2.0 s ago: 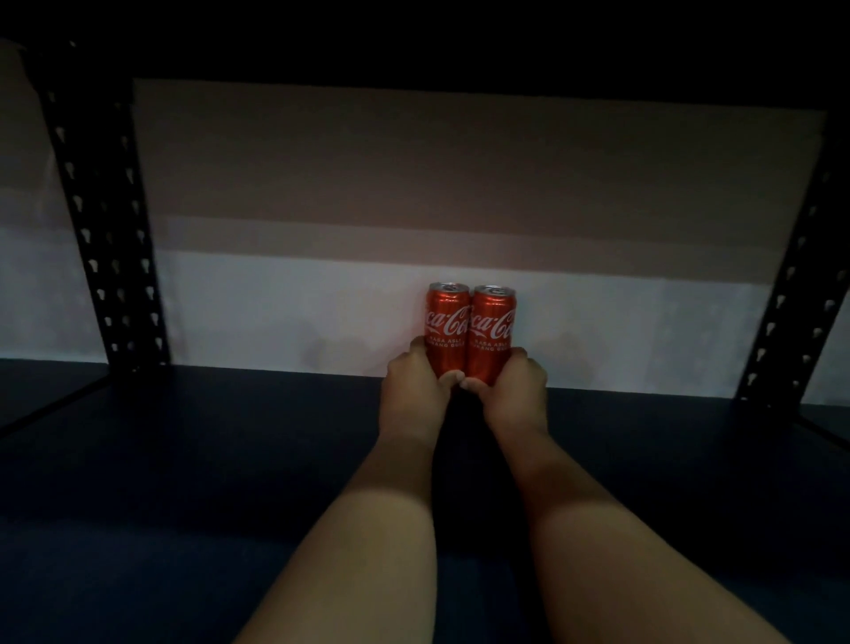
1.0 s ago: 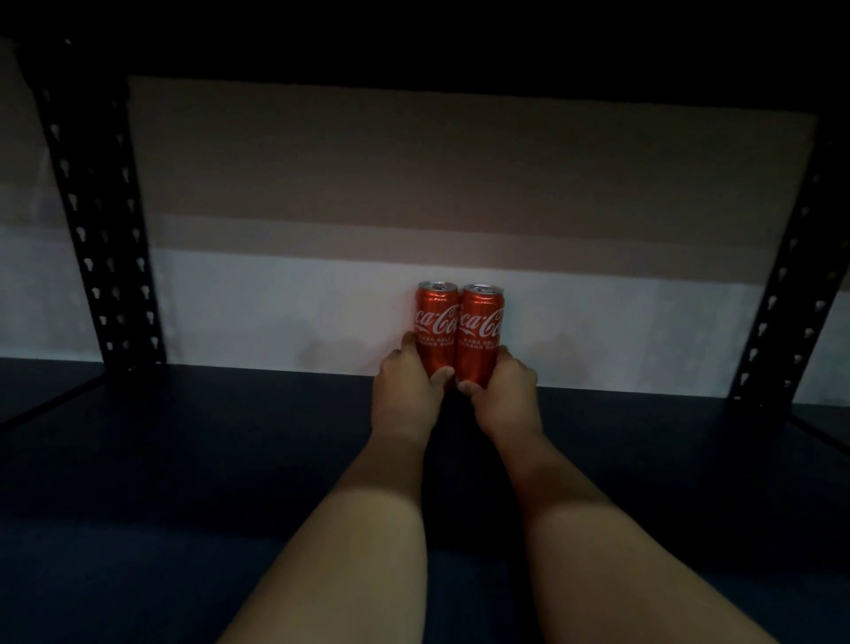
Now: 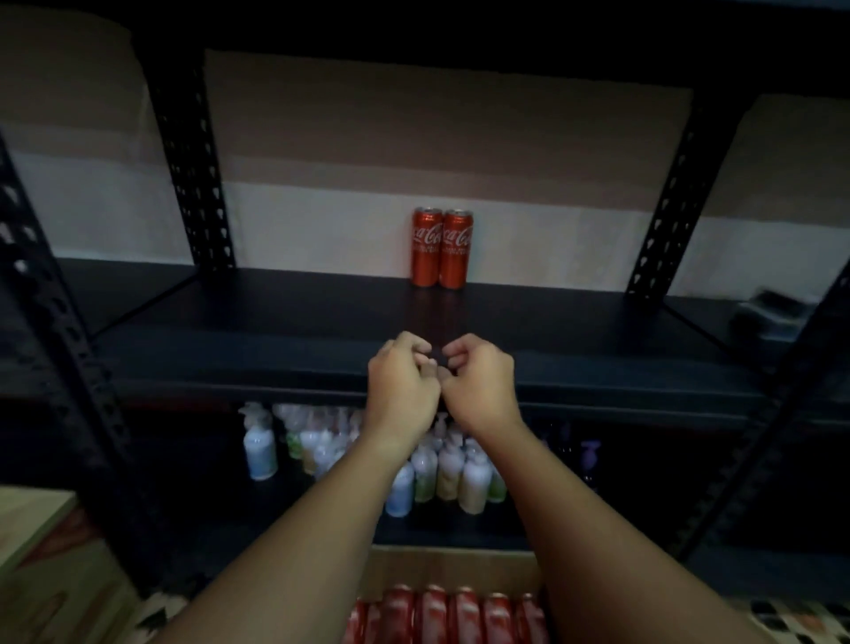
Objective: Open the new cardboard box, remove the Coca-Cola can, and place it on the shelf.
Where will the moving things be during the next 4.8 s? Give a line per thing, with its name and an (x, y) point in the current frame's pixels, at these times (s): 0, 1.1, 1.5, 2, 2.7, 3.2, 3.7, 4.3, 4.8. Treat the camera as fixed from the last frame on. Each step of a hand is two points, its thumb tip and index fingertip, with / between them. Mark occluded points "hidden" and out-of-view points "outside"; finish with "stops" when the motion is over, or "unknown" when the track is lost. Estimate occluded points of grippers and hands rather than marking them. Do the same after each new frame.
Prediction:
red Coca-Cola can: hidden hidden hidden outside outside (346, 469) (393, 316) (410, 296) (411, 293)
red Coca-Cola can: hidden hidden hidden outside outside (402, 467) (450, 322) (455, 297) (455, 295)
left hand: (421, 364)/(429, 353) outside outside outside outside/(322, 593) (363, 444)/(351, 401) (410, 287)/(401, 256) (424, 276)/(405, 246) (422, 316)/(393, 278)
right hand: (440, 368)/(444, 356) outside outside outside outside/(369, 593) (361, 470)/(410, 400) (410, 313)/(465, 252) (424, 288)/(467, 242) (423, 336)/(466, 277)

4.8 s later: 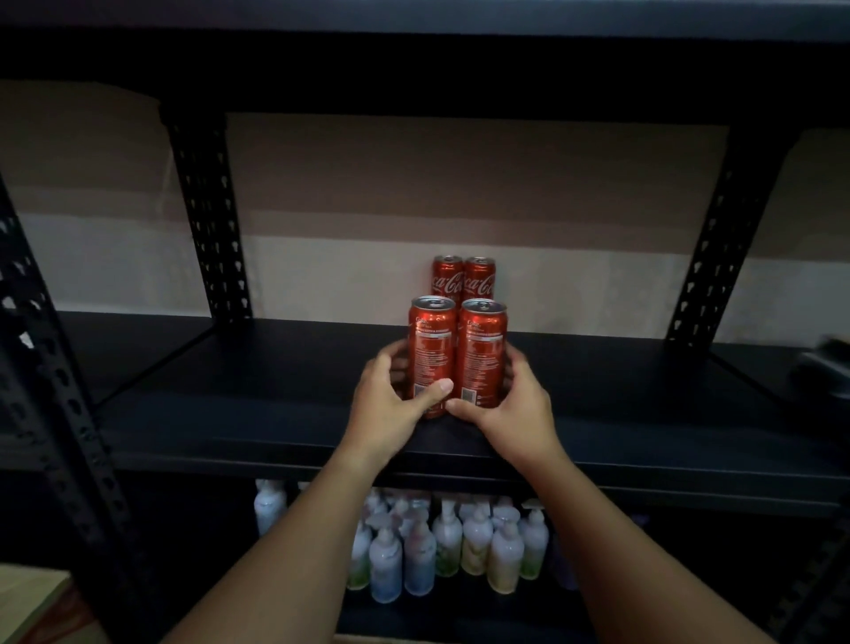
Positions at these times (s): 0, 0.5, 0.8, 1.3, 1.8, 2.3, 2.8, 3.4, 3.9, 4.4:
red Coca-Cola can: (432, 357) (432, 358) (433, 359) (434, 360) (434, 359) (433, 358) (433, 358) (435, 357) (433, 357) (354, 338)
red Coca-Cola can: (481, 360) (481, 361) (481, 362) (482, 363) (483, 362) (480, 363) (481, 362) (482, 360) (481, 360) (396, 339)
left hand: (444, 383)/(412, 340) (445, 388)/(415, 346) (455, 390)/(416, 352) (447, 387)/(417, 353) (449, 395)/(421, 355) (434, 382)/(417, 349) (444, 390)/(418, 351) (444, 390)/(416, 352) (451, 393)/(419, 348) (372, 371)/(346, 340)
right hand: (446, 407)/(492, 338) (445, 405)/(494, 349) (467, 403)/(504, 342) (465, 407)/(502, 343) (446, 400)/(492, 347) (449, 412)/(493, 356) (458, 410)/(495, 357) (461, 412)/(492, 355) (452, 399)/(491, 346) (380, 378)/(410, 341)

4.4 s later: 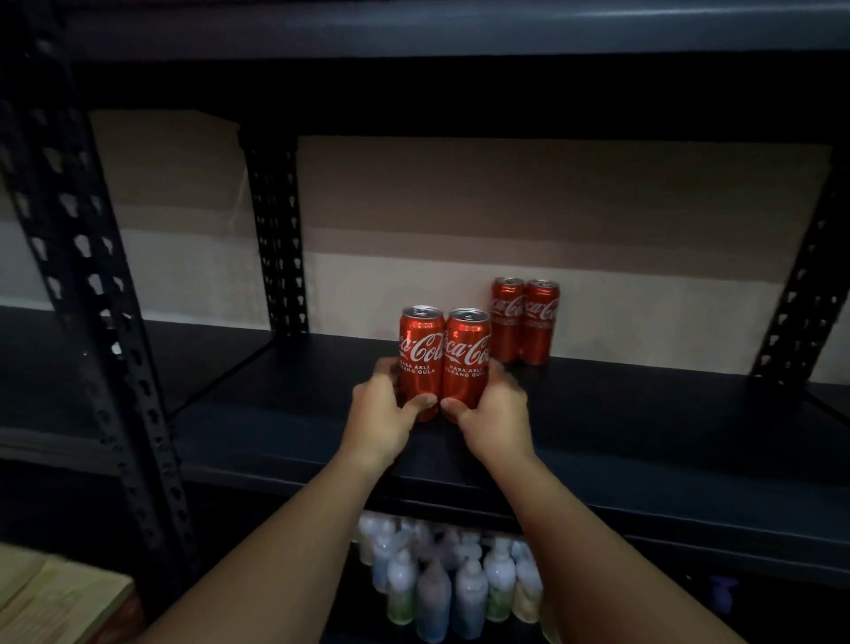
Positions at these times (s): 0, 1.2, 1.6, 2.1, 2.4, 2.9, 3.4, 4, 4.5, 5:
red Coca-Cola can: (421, 363) (316, 301) (315, 300) (316, 301) (317, 301) (311, 307) stops
red Coca-Cola can: (465, 365) (345, 303) (345, 302) (345, 302) (347, 303) (340, 309) stops
left hand: (436, 398)/(410, 364) (318, 323)/(303, 314) (317, 322)/(298, 310) (316, 322)/(298, 310) (317, 323)/(300, 314) (329, 361)/(326, 343) (395, 479)/(403, 476) outside outside outside
right hand: (444, 405)/(475, 368) (325, 333)/(352, 316) (323, 333)/(351, 316) (328, 333)/(351, 311) (329, 334)/(351, 313) (342, 368)/(358, 341) (409, 505)/(408, 487) outside outside outside

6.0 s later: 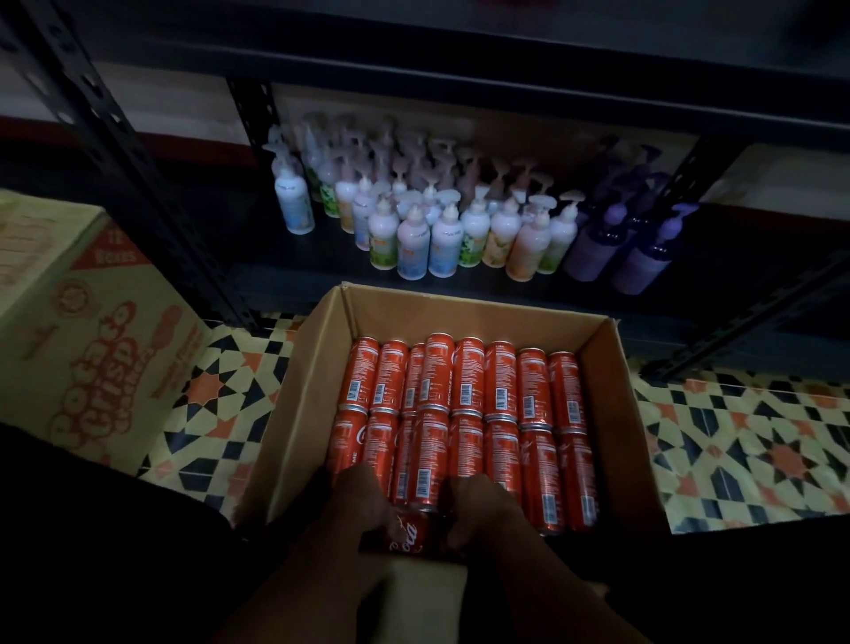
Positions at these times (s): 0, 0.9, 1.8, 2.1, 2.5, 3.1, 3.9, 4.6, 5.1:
red Coca-Cola can: hidden (440, 521) (497, 166) outside outside outside outside outside outside
red Coca-Cola can: hidden (512, 531) (596, 186) outside outside outside outside stops
left hand: (408, 539)/(374, 483) (479, 517)/(437, 473) (576, 65)/(492, 65) outside outside outside outside outside outside
right hand: (451, 543)/(453, 492) (479, 516)/(496, 458) (570, 126)/(601, 110) outside outside outside outside outside outside

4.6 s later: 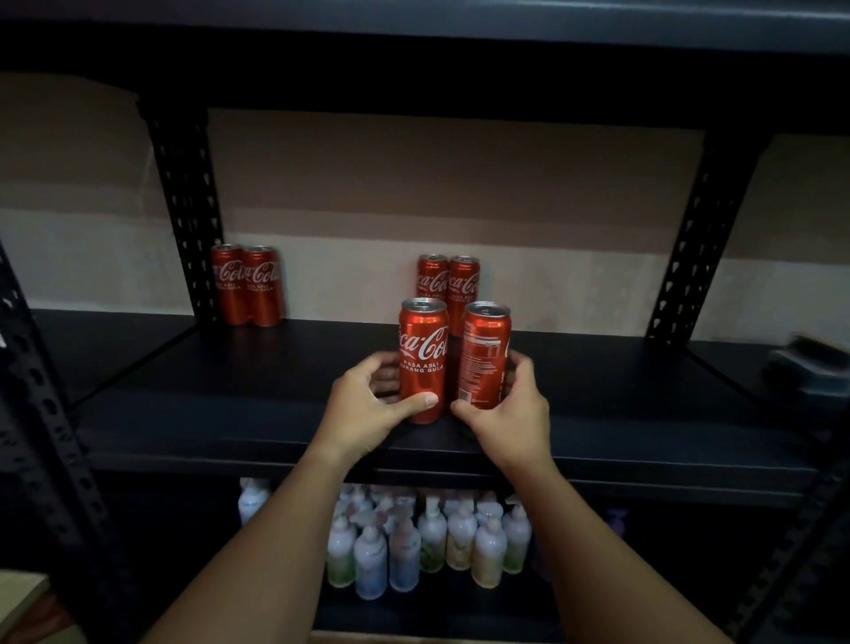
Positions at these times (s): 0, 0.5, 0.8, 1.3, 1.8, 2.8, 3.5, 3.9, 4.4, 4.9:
red Coca-Cola can: (422, 361) (423, 360) (423, 360) (422, 360) (424, 361) (419, 357) (337, 314) (321, 294) (328, 289) (328, 288)
red Coca-Cola can: (482, 364) (480, 363) (480, 363) (474, 363) (475, 362) (467, 360) (374, 314) (353, 296) (359, 290) (357, 289)
left hand: (434, 401)/(409, 359) (434, 401)/(410, 361) (434, 400)/(411, 360) (435, 401)/(411, 361) (436, 399)/(411, 359) (432, 396)/(405, 357) (352, 344)/(335, 322) (333, 321)/(319, 306) (339, 314)/(326, 301) (336, 311)/(323, 296)
right hand: (450, 406)/(497, 352) (457, 407)/(503, 346) (442, 412)/(500, 346) (448, 410)/(502, 342) (444, 411)/(501, 338) (439, 410)/(477, 355) (359, 353)/(387, 324) (339, 330)/(366, 308) (347, 321)/(369, 304) (343, 319)/(370, 301)

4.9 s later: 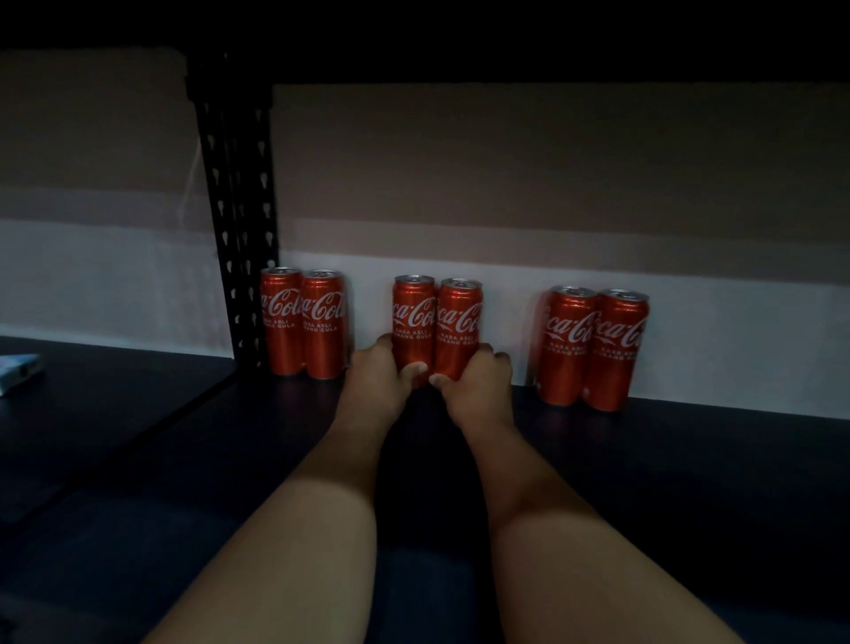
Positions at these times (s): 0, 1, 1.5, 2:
left hand: (422, 364)/(403, 341) (421, 363)/(399, 340) (411, 405)/(405, 385) (516, 642)/outside
right hand: (433, 375)/(468, 350) (442, 378)/(468, 348) (455, 411)/(478, 376) (557, 631)/(540, 608)

